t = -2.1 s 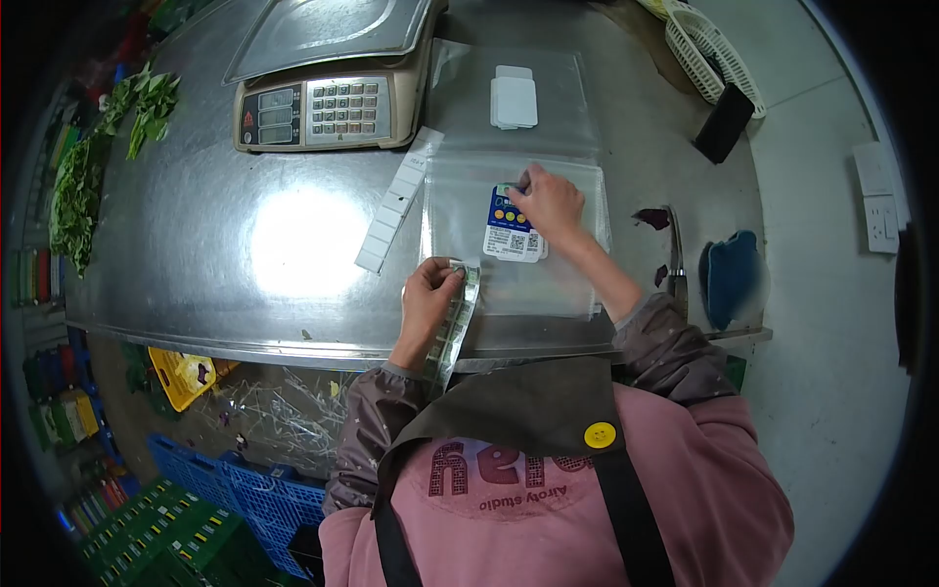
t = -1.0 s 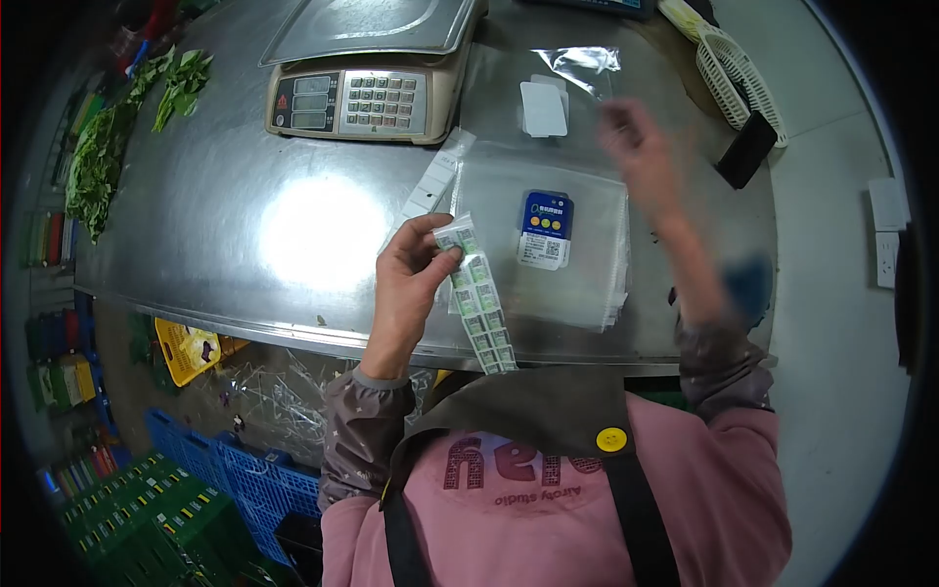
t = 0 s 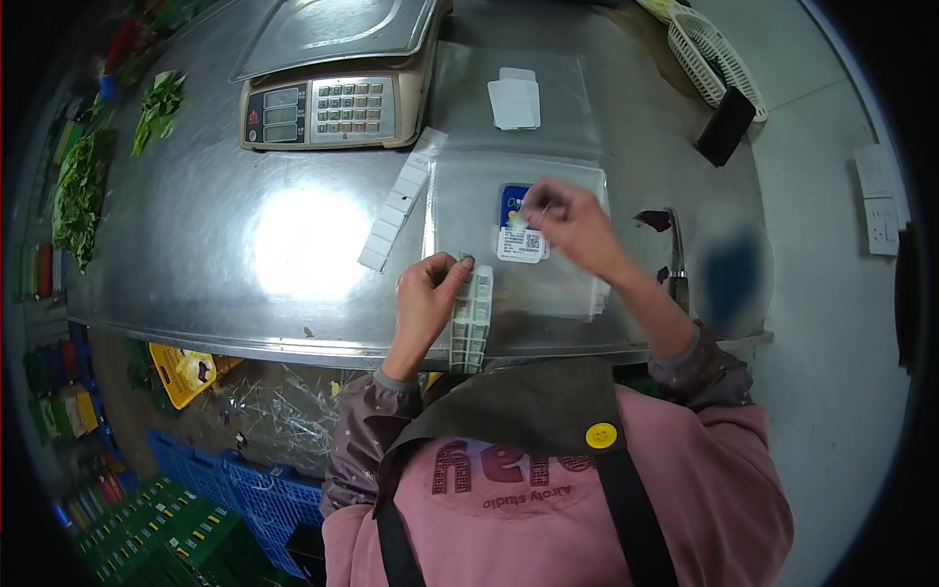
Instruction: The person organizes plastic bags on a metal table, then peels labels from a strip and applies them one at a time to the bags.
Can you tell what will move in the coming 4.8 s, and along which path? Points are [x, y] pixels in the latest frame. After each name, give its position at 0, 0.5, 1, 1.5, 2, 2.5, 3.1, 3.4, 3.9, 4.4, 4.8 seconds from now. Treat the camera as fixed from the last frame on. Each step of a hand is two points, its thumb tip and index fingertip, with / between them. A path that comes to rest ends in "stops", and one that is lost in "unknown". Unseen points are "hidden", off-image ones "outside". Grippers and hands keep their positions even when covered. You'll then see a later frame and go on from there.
strip of green labels: [471, 317] [468, 320] [465, 318] [461, 317] [490, 323] [467, 314] [464, 311] [420, 297] [453, 308] [467, 299] [476, 290]
clear plastic bag with blue label: [518, 235] [518, 235] [522, 230] [538, 112] [525, 105] [525, 105] [525, 105] [525, 105] hidden hidden hidden
clear plastic bag with blue label: hidden hidden hidden [520, 232] [520, 232] [520, 232] [521, 232] [522, 206] [518, 102] stops
small green sticker: [518, 219] [512, 192] [515, 191] hidden hidden hidden hidden hidden hidden hidden hidden
small green sticker: hidden hidden hidden hidden [499, 274] [515, 193] [515, 194] hidden hidden hidden hidden
small green sticker: hidden hidden hidden hidden hidden hidden hidden hidden hidden [471, 260] [512, 237]
left hand: [467, 262]/[456, 284] [462, 271]/[453, 287] [456, 268]/[454, 283] [457, 278]/[464, 283] [494, 284]/[490, 285] [465, 274]/[466, 280] [461, 271]/[464, 275] [414, 269]/[392, 228] [454, 264]/[448, 236] [461, 263]/[457, 268] [469, 266]/[459, 275]
right hand: [526, 213]/[530, 211] [526, 193]/[532, 180] [575, 269]/[575, 247] [634, 98]/[628, 102] [505, 259]/[508, 248] [521, 189]/[527, 188] [581, 262]/[579, 237] [589, 195]/[585, 196] [498, 241]/[493, 208] [482, 263]/[486, 246] [524, 232]/[530, 221]

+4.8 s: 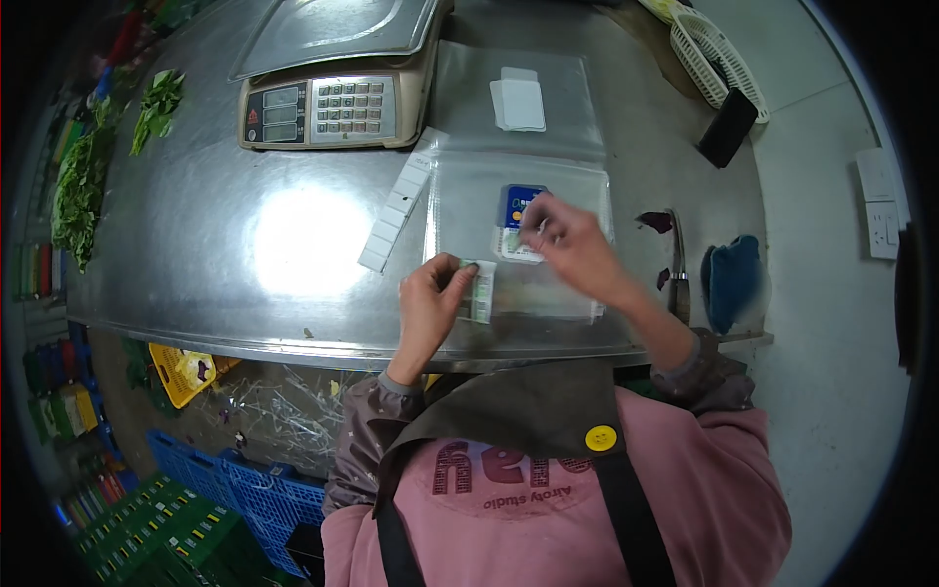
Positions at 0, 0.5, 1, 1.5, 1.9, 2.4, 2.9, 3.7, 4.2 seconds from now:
strip of green labels: [477, 292] [465, 308] [465, 307] [458, 322] [471, 313] [481, 331] [452, 321] [449, 320] [418, 320]
clear plastic bag with blue label: [519, 235] [519, 235] [525, 229] [542, 113] [526, 105] stops
small green sticker: [514, 239] [520, 193] [522, 194] hidden hidden hidden hidden hidden hidden
small green sticker: hidden hidden hidden hidden hidden [486, 288] [523, 191] stops
left hand: [471, 269]/[460, 277] [455, 273]/[451, 276] [455, 269]/[454, 271] [453, 290]/[457, 279] [475, 280]/[472, 253] [489, 293]/[483, 293] [460, 279]/[460, 285] [453, 276]/[453, 276] [409, 264]/[384, 229]
right hand: [526, 235]/[533, 224] [528, 193]/[537, 185] [583, 259]/[585, 239] [628, 107]/[625, 117] [493, 267]/[494, 246] [500, 290]/[504, 275] [534, 190]/[535, 193] [585, 266]/[587, 240] [584, 254]/[584, 239]

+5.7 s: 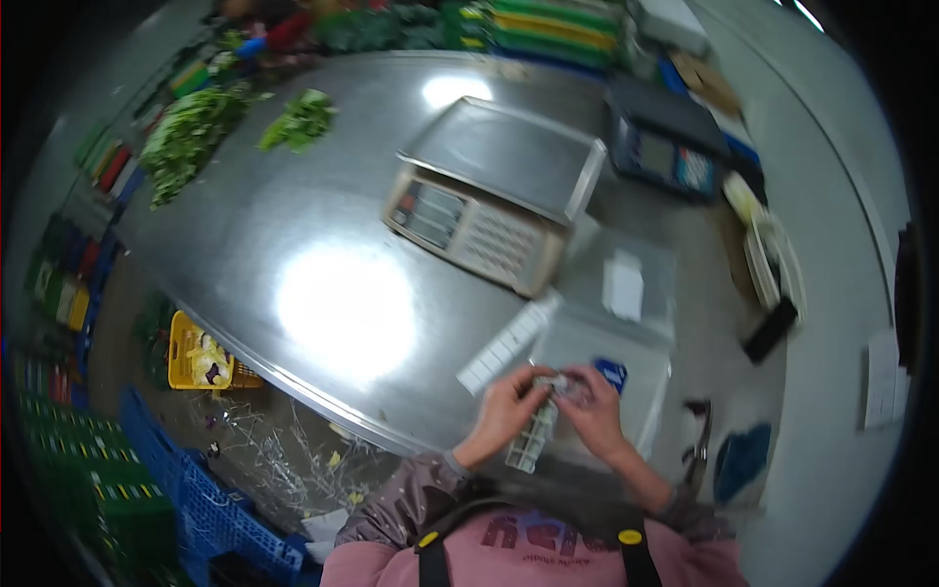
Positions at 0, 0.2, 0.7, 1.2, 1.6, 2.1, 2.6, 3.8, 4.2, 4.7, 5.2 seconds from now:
strip of green labels: [536, 426] [546, 416] [549, 422] [546, 437] [543, 441] [557, 439] [534, 426] [539, 441] [546, 439] [545, 438] [539, 434]
clear plastic bag with blue label: [602, 390] [602, 390] [602, 390] [602, 390] [602, 390] [602, 390] [602, 390] [617, 336] [633, 294] stops
small green sticker: hidden hidden hidden hidden hidden [577, 415] [616, 365] hidden hidden hidden hidden
small green sticker: hidden hidden hidden hidden hidden hidden [632, 352] [676, 311] [642, 349] [606, 363] [606, 365]
left hand: [545, 389]/[550, 375] [546, 386]/[552, 371] [564, 389]/[563, 393] [558, 410]/[554, 414] [555, 413]/[551, 415] [568, 420]/[556, 427] [543, 414]/[537, 420] [546, 430]/[544, 432] [554, 429]/[547, 434] [554, 428]/[546, 431] [548, 420]/[546, 426]
right hand: [557, 396]/[566, 371] [561, 393]/[566, 369] [571, 400]/[577, 391] [569, 415]/[573, 410] [574, 427]/[574, 408] [584, 422]/[590, 414] [624, 365]/[633, 360] [677, 329]/[674, 319] [652, 349]/[649, 348] [609, 367]/[615, 369] [631, 430]/[636, 414]

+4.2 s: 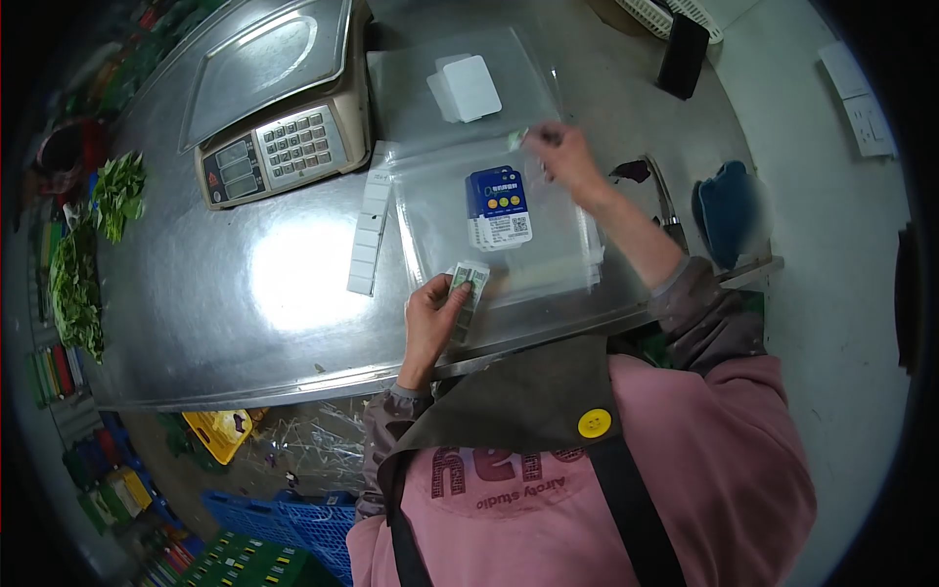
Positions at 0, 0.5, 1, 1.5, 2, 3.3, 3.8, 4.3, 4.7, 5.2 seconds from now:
strip of green labels: [467, 299] [466, 299] [451, 301] [432, 324] [462, 311] [450, 297] [450, 297] [436, 317] [456, 300] [450, 303]
clear plastic bag with blue label: [499, 217] [499, 217] [499, 217] [476, 85] [469, 93] [469, 93] [469, 93] [469, 93] hidden hidden
clear plastic bag with blue label: hidden hidden hidden [494, 220] [494, 220] [494, 220] [494, 220] [480, 149] [472, 94] [472, 94]
small green sticker: [516, 141] [490, 178] [491, 180] hidden hidden hidden hidden hidden hidden hidden
small green sticker: hidden hidden hidden hidden hidden [487, 146] [517, 173] [542, 99] [484, 172] [487, 180]
left hand: [466, 285]/[465, 292] [466, 283]/[464, 290] [450, 282]/[455, 287] [430, 313]/[393, 258] [439, 282]/[432, 266] [448, 278]/[449, 282] [447, 277]/[448, 280] [423, 298]/[430, 294] [454, 283]/[453, 279] unknown
right hand: [527, 135]/[527, 135] [495, 181]/[506, 177] [567, 236]/[562, 215] [559, 66]/[559, 74] [454, 285]/[447, 259] [489, 170]/[500, 153] [557, 219]/[539, 168] [556, 130]/[549, 117] [495, 164]/[502, 170] [507, 176]/[521, 168]

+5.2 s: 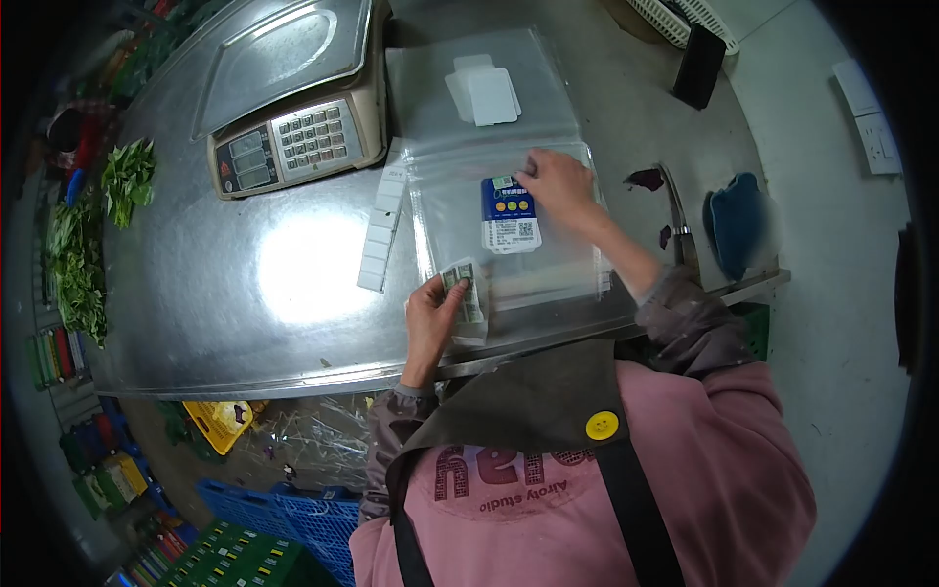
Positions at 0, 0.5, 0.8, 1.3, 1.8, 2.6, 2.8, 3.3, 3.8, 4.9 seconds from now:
strip of green labels: [461, 303] [455, 307] [431, 324] [462, 301] [464, 296] [492, 295] [484, 294] [477, 285] [474, 284] [487, 300]
clear plastic bag with blue label: [508, 226] [507, 222] [510, 102] [490, 95] [490, 95] [490, 95] [490, 95] [490, 95] [490, 95] hidden
clear plastic bag with blue label: hidden hidden [510, 226] [510, 226] [510, 226] [510, 226] [510, 226] [510, 226] [511, 223] [488, 94]
small green sticker: hidden hidden hidden hidden [454, 261] [524, 210] [539, 199] [496, 188] [497, 186] hidden
right hand: [522, 178]/[536, 171] [574, 229]/[572, 216] [586, 74]/[592, 77] [463, 277]/[464, 253] [466, 288]/[465, 264] [518, 231]/[526, 228] [544, 192]/[548, 187] [500, 188]/[505, 168] [578, 240]/[569, 214] [486, 255]/[480, 235]

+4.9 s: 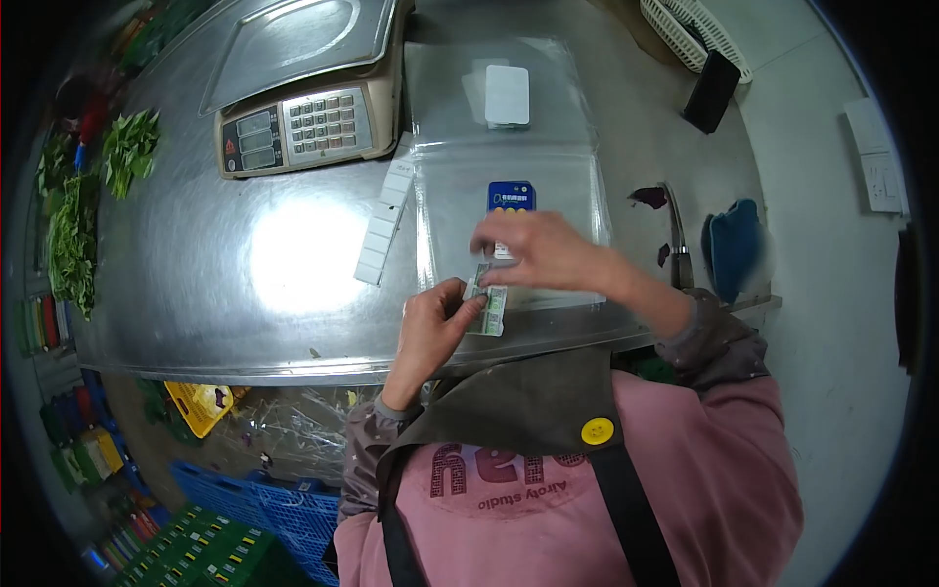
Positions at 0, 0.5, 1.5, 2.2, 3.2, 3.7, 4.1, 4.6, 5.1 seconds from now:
strip of green labels: [487, 302] [478, 296] [431, 320] [440, 299] [457, 296] [458, 280] [455, 270] [456, 269] [391, 279]
clear plastic bag with blue label: [511, 230] [511, 230] [511, 227] [499, 107] stops
small green sticker: [480, 274] [511, 184] [502, 183] hidden hidden hidden hidden hidden hidden
small green sticker: hidden hidden hidden hidden hidden [496, 225] [499, 188] stops
left hand: [477, 299]/[462, 309] [463, 287]/[456, 298] [414, 310]/[422, 303] [432, 300]/[424, 261] [451, 278]/[445, 289] [471, 289]/[469, 291] [453, 282]/[453, 281] [452, 281]/[453, 279] [368, 294]/[378, 296]
right hand: [491, 258]/[487, 237] [517, 180]/[520, 176] [576, 247]/[575, 229] [589, 90]/[589, 88] [472, 280]/[472, 260] [507, 234]/[512, 222] [508, 187]/[522, 167] [566, 253]/[560, 203] [592, 236]/[581, 203]

